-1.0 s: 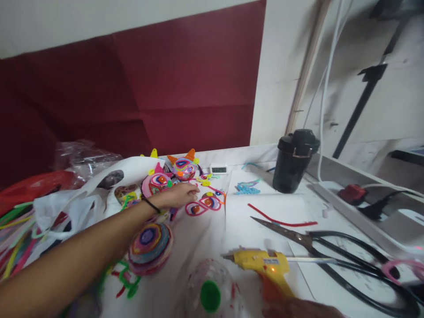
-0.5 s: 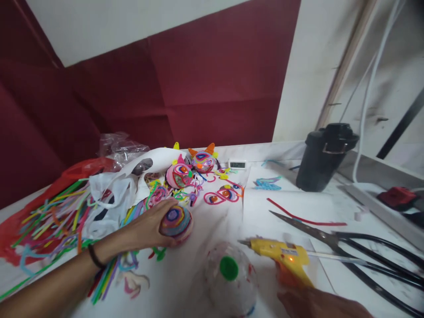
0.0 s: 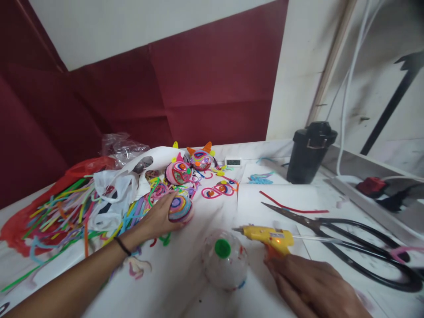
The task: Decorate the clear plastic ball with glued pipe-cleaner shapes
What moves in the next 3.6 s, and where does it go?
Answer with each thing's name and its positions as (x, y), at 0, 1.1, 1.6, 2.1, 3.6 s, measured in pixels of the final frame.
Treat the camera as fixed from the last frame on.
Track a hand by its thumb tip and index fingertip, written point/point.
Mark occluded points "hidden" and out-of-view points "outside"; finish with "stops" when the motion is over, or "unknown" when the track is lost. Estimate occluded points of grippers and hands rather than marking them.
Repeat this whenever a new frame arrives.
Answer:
left hand: (183, 223)/(179, 194) (179, 223)/(170, 195) (161, 218)/(166, 201) (154, 208)/(161, 196) (221, 281)/(214, 223)

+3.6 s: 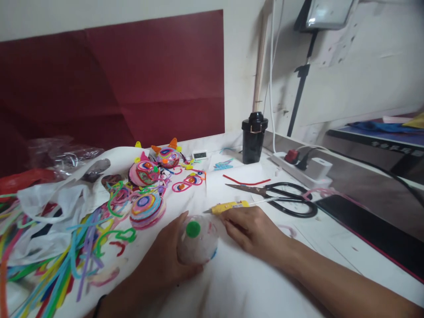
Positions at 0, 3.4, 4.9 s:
half ball covered in rings of coloured pipe cleaners: (147, 209) (154, 222) (173, 242)
clear plastic dome with green cap: (198, 240) (182, 242) (168, 229)
left hand: (196, 265)/(185, 214) (139, 206)/(159, 202) (160, 213)/(174, 207)
right hand: (224, 221)/(223, 232) (202, 238)/(204, 232) (182, 227)/(179, 204)

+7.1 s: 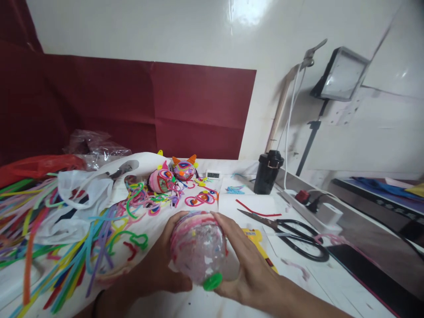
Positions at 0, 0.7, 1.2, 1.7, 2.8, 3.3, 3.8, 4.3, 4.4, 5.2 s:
half ball covered in rings of coloured pipe cleaners: (194, 223) (196, 230) (193, 232) (191, 233) (189, 233) (180, 229) (179, 223) (188, 227) (187, 228) (191, 236)
clear plastic dome with green cap: (201, 253) (205, 262) (207, 259) (211, 256) (214, 260) (222, 258) (215, 267) (216, 266) (217, 267) (215, 269)
left hand: (191, 287)/(186, 214) (203, 302)/(190, 217) (210, 304)/(188, 218) (188, 244)/(191, 216) (175, 221)/(187, 209) (173, 216)/(183, 215) (168, 214)/(184, 214) (179, 222)/(189, 225) (179, 221)/(187, 227) (184, 255)/(202, 225)
right hand: (210, 282)/(219, 220) (215, 279)/(221, 225) (211, 284)/(219, 225) (214, 280)/(220, 222) (220, 277)/(226, 224) (229, 278)/(234, 224) (224, 290)/(226, 231) (228, 285)/(228, 230) (228, 285)/(227, 231) (228, 287)/(224, 232)

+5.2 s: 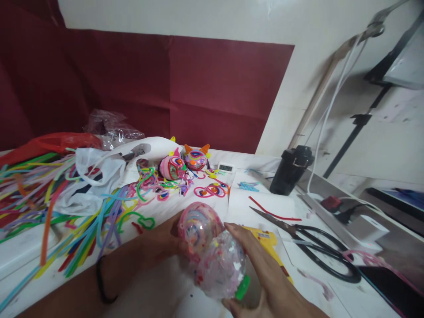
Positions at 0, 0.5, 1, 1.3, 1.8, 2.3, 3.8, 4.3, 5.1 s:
half ball covered in rings of coloured pipe cleaners: (198, 229) (198, 237) (201, 238) (201, 238) (203, 239) (203, 238) hidden (209, 234) (219, 229)
clear plastic dome with green cap: (221, 267) (222, 269) (220, 266) (220, 265) (220, 265) (220, 266) (219, 264) (213, 271) (215, 260)
left hand: (190, 249)/(211, 218) (193, 249)/(208, 218) (198, 259)/(206, 224) (200, 258)/(207, 225) stops
right hand: (234, 287)/(236, 229) (235, 291)/(235, 231) (231, 287)/(233, 230) (232, 287)/(233, 228) (232, 290)/(231, 230) (232, 291)/(231, 231) (226, 293)/(227, 230) (232, 304)/(229, 219) (229, 280)/(224, 231)

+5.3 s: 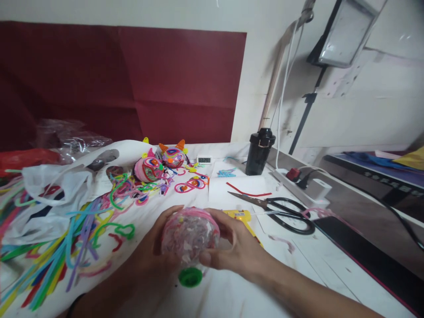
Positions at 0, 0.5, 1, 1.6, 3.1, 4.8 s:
half ball covered in rings of coloured pipe cleaners: (191, 221) (174, 226) (171, 228) (167, 230) (170, 209) (168, 204)
clear plastic dome with green cap: (189, 247) (170, 218) (169, 216) (169, 223) (174, 220) (172, 216)
left hand: (184, 256)/(182, 209) (160, 203)/(176, 204) (158, 203)/(176, 204) (161, 205)/(172, 202) (173, 224)/(162, 189) (167, 214)/(161, 190)
right hand: (198, 261)/(196, 226) (206, 229)/(202, 213) (188, 214)/(191, 206) (176, 229)/(175, 209) (204, 229)/(204, 211) unknown

